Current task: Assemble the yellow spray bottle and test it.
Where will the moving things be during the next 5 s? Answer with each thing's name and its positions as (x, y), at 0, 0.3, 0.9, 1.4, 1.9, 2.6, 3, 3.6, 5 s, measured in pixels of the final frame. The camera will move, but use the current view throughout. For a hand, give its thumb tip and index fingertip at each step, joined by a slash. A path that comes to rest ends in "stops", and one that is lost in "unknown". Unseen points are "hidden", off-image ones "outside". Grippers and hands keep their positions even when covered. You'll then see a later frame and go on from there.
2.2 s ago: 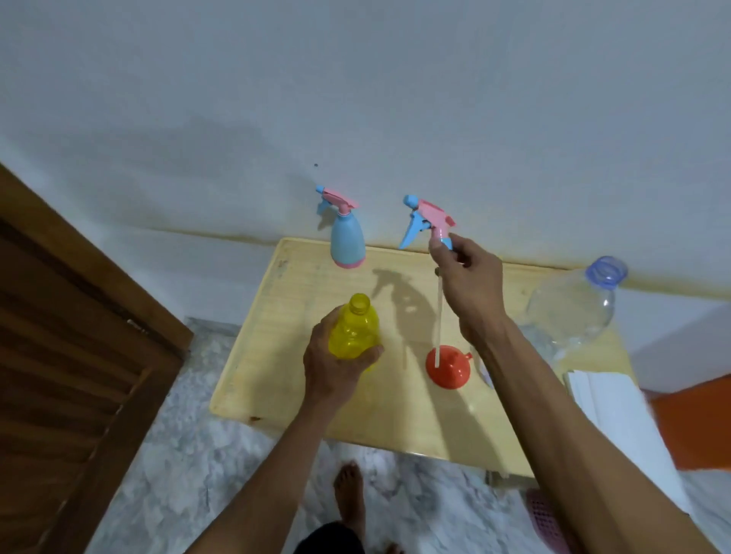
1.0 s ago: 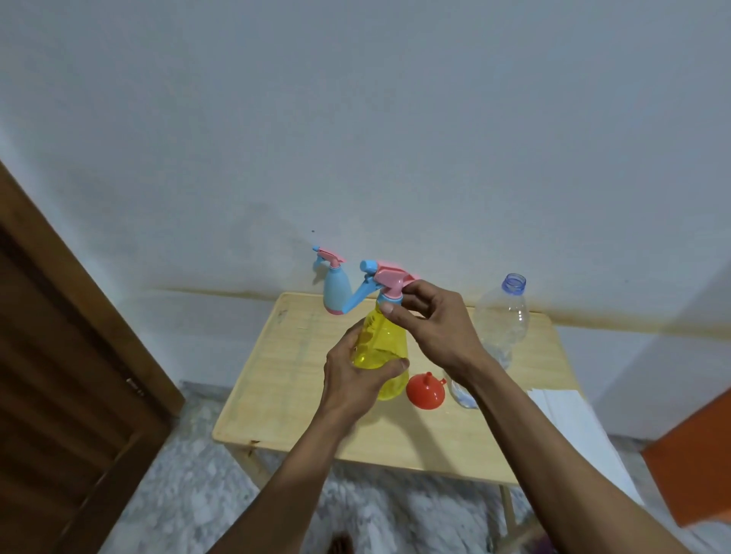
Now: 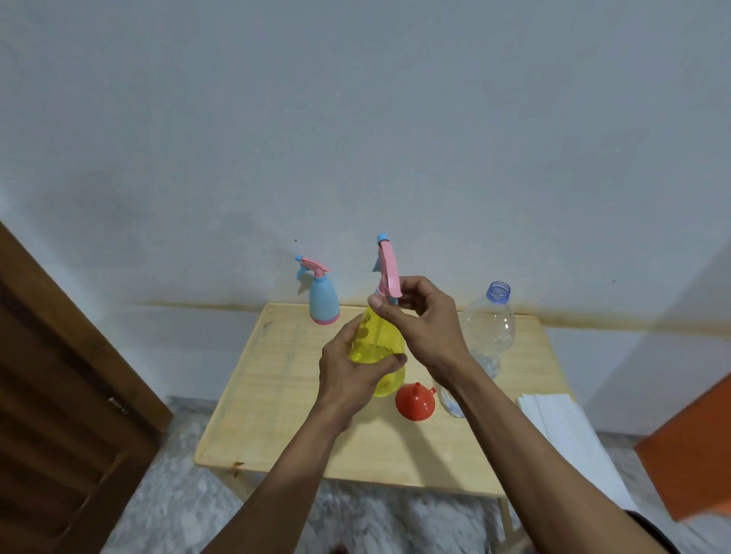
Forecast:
yellow translucent spray bottle: (379, 346) (377, 340) (381, 337) (374, 338) (374, 338) (375, 339) (378, 352) (352, 401) outside
pink and blue spray head: (388, 268) (388, 261) (382, 262) (367, 265) (370, 261) (381, 262) (377, 272) (364, 306) (348, 489)
left hand: (411, 355)/(371, 311) (408, 350)/(376, 309) (402, 349)/(381, 311) (400, 347)/(370, 310) (398, 347)/(366, 305) (405, 346)/(364, 308) (406, 361)/(372, 319) (374, 422)/(363, 367) (247, 518)/(241, 462)
right hand: (375, 298)/(383, 286) (374, 294)/(378, 281) (373, 291)/(377, 276) (366, 291)/(371, 278) (369, 287)/(366, 273) (370, 288)/(374, 277) (364, 289)/(367, 272) (337, 295)/(332, 294) (333, 481)/(335, 514)

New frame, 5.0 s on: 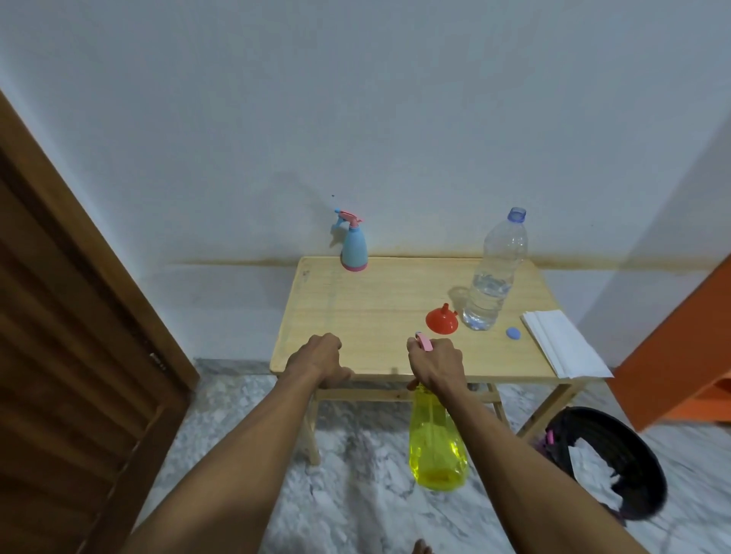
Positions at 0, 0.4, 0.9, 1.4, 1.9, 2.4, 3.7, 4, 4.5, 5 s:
yellow translucent spray bottle: (435, 443) (440, 446) (434, 447) (423, 452) (419, 413) (435, 306) (406, 243) (401, 247) (398, 248) (405, 249)
pink and blue spray head: (425, 344) (432, 346) (416, 349) (397, 352) (413, 323) (451, 225) (408, 198) (405, 206) (404, 210) (404, 213)
left hand: (350, 372)/(334, 343) (355, 369)/(336, 341) (339, 373)/(319, 345) (328, 380)/(308, 351) (347, 368)/(328, 340) (438, 328)/(421, 281) (414, 247)/(402, 233) (409, 251)/(398, 237) (409, 250)/(399, 237) (398, 265)/(381, 252)
right hand: (414, 339)/(416, 362) (425, 343)/(432, 361) (403, 346)/(411, 365) (386, 352)/(391, 374) (396, 317)/(401, 342) (433, 212)/(424, 226) (404, 213)/(412, 208) (401, 220)/(408, 216) (400, 223)/(407, 218) (415, 238)/(422, 224)

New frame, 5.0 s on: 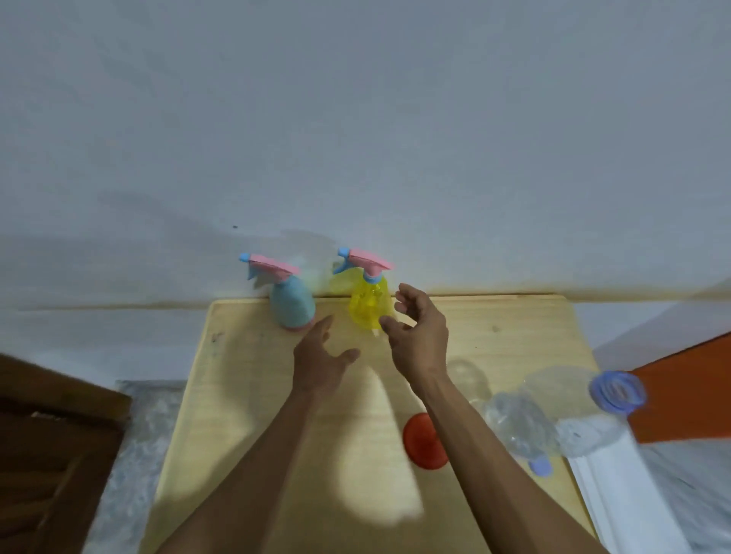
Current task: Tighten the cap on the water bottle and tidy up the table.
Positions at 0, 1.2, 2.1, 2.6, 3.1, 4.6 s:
clear plastic water bottle: (557, 414) (548, 417) (564, 436) (551, 427) (548, 427) (555, 434)
blue bottle cap: (540, 465) (540, 463) (624, 386) (622, 387) (607, 379) (608, 383)
left hand: (357, 353)/(330, 320) (626, 447)/(538, 362) (639, 456)/(580, 384) (627, 448)/(554, 369) (615, 439)/(555, 369) (642, 460)/(555, 369)
right hand: (384, 322)/(399, 289) (539, 475)/(539, 464) (638, 400)/(608, 358) (622, 407)/(605, 367) (631, 393)/(590, 362) (614, 403)/(598, 374)

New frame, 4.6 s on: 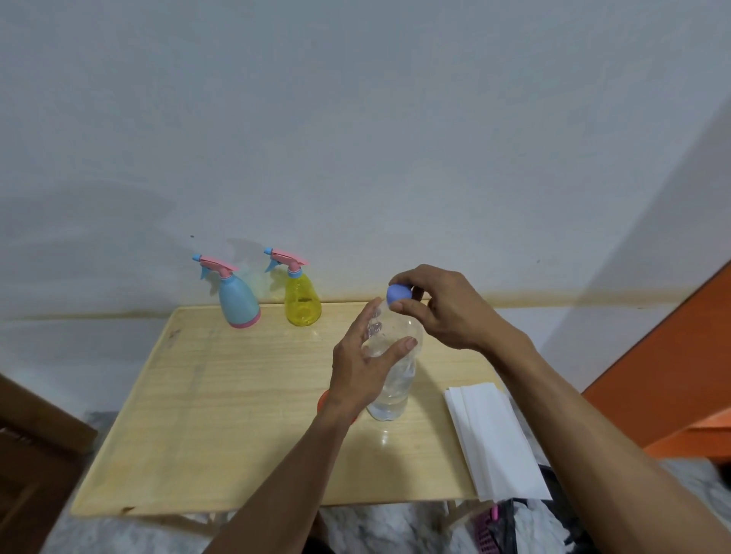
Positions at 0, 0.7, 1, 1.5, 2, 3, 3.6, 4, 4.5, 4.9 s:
clear plastic water bottle: (394, 354) (395, 353) (392, 352) (395, 347) (416, 356) (424, 255) stops
blue bottle cap: (399, 295) (401, 297) (400, 299) (403, 298) (441, 291) (436, 209) (431, 204) stops
red funnel: (324, 402) (324, 402) (324, 402) (342, 373) (299, 398) (367, 282) (366, 296) (364, 304) (360, 311) (360, 311)
left hand: (415, 338)/(378, 297) (393, 377)/(368, 310) (342, 399)/(320, 369) (344, 402)/(335, 393) (315, 396)/(308, 393) (360, 300)/(355, 294) (364, 304)/(356, 304) (365, 306)/(355, 301) (357, 304)/(342, 296) (359, 361)/(350, 345)
right hand: (395, 301)/(393, 290) (386, 322)/(402, 282) (369, 339)/(409, 287) (376, 333)/(411, 290) (404, 322)/(452, 281) (414, 232)/(444, 202) (408, 229)/(441, 198) (405, 227)/(443, 195) (405, 241)/(457, 212) (434, 344)/(445, 326)

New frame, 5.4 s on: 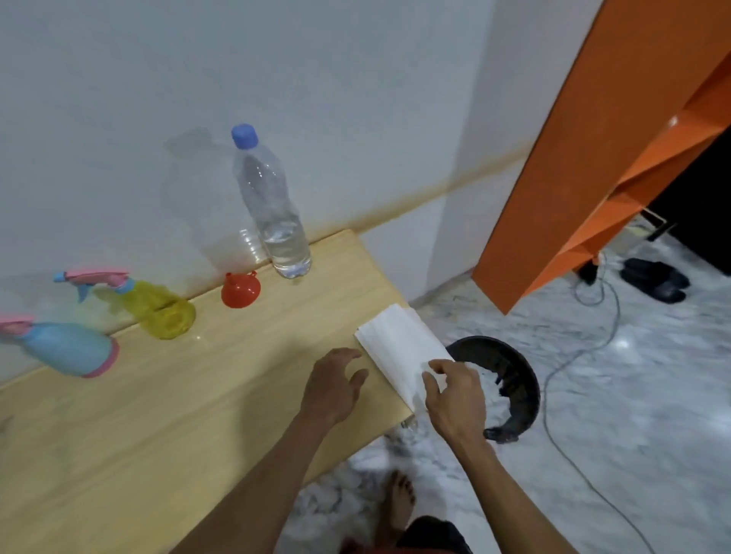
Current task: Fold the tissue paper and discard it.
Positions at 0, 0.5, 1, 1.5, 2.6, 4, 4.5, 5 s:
left hand: (365, 370)/(358, 353) (394, 343)/(395, 330) (388, 345)/(389, 345) (381, 354)/(388, 346) (377, 329)/(378, 325) (390, 330)/(371, 293) (377, 342)/(371, 300) (363, 350)/(362, 310)
right hand: (427, 374)/(431, 365) (422, 371)/(432, 361) (421, 356)/(427, 352) (405, 366)/(408, 372) (397, 359)/(405, 344) (422, 332)/(422, 334) (433, 318)/(430, 324) (447, 301)/(440, 307)

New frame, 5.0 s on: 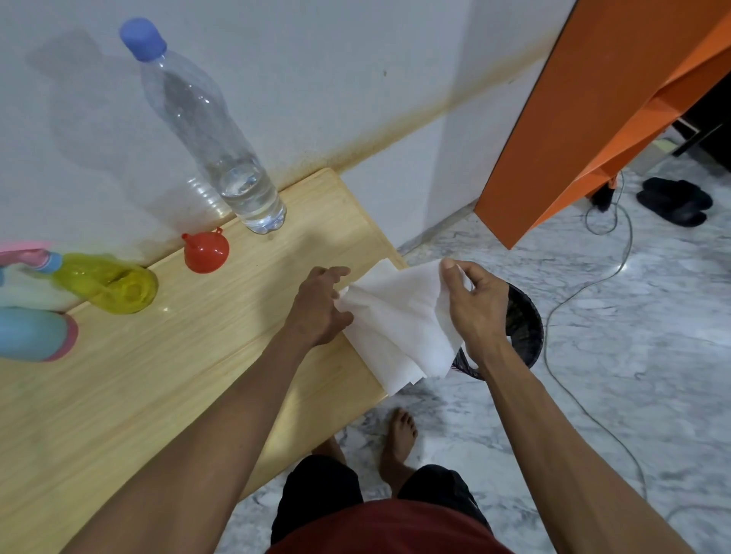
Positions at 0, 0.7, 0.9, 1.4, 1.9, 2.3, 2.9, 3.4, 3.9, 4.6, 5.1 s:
white tissue sheet: (402, 306) (388, 265) (378, 263) (375, 271) (315, 278) (245, 311) (243, 310) (244, 312) (202, 328) (96, 376) (54, 426)
left hand: (350, 317)/(346, 269) (350, 242)/(349, 254) (344, 240)/(341, 247) (351, 266)/(337, 237) (274, 262)/(272, 261) (202, 289)/(200, 277) (221, 298)/(223, 288) (229, 310)/(242, 286) (184, 333)/(197, 303) (87, 394)/(85, 365) (47, 450)/(30, 428)
right hand: (446, 257)/(438, 265) (410, 262)/(422, 239) (408, 275)/(421, 251) (409, 265)/(413, 247) (352, 253)/(350, 260) (291, 285)/(287, 276) (279, 313)/(280, 301) (257, 322)/(267, 293) (202, 348)/(224, 316) (104, 395)/(107, 360) (84, 422)/(68, 399)

